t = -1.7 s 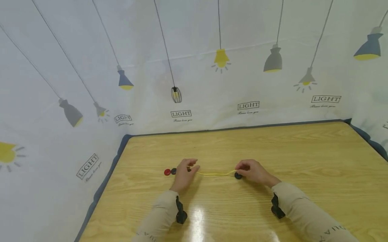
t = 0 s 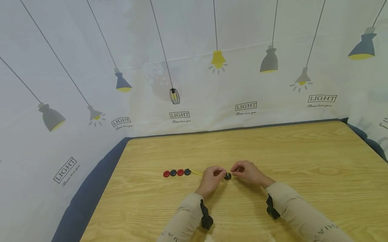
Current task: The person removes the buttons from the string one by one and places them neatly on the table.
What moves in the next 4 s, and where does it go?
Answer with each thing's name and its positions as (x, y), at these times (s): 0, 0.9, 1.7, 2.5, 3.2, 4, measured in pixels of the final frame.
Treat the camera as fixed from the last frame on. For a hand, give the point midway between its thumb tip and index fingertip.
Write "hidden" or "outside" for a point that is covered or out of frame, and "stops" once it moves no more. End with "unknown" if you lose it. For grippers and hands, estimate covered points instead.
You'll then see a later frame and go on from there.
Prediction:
black button: (227, 176) (227, 176) (228, 175) (231, 168) (226, 168) (222, 168)
yellow string: (199, 174) (198, 174) (221, 178) (223, 172) (225, 181) (223, 183)
right hand: (231, 170) (229, 175) (232, 174) (232, 165) (225, 164) (225, 164)

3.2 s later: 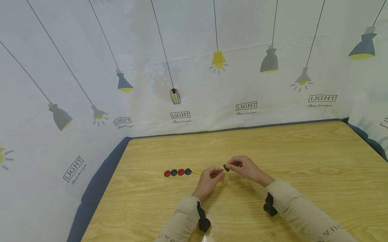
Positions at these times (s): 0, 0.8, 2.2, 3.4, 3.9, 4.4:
black button: (226, 167) (222, 167) (182, 165) (158, 174) (160, 174) hidden
yellow string: (225, 180) (224, 182) (215, 165) (222, 173) (222, 173) hidden
left hand: (222, 169) (223, 165) (184, 163) (162, 171) (164, 171) unknown
right hand: (225, 164) (225, 163) (244, 165) (250, 166) (250, 167) unknown

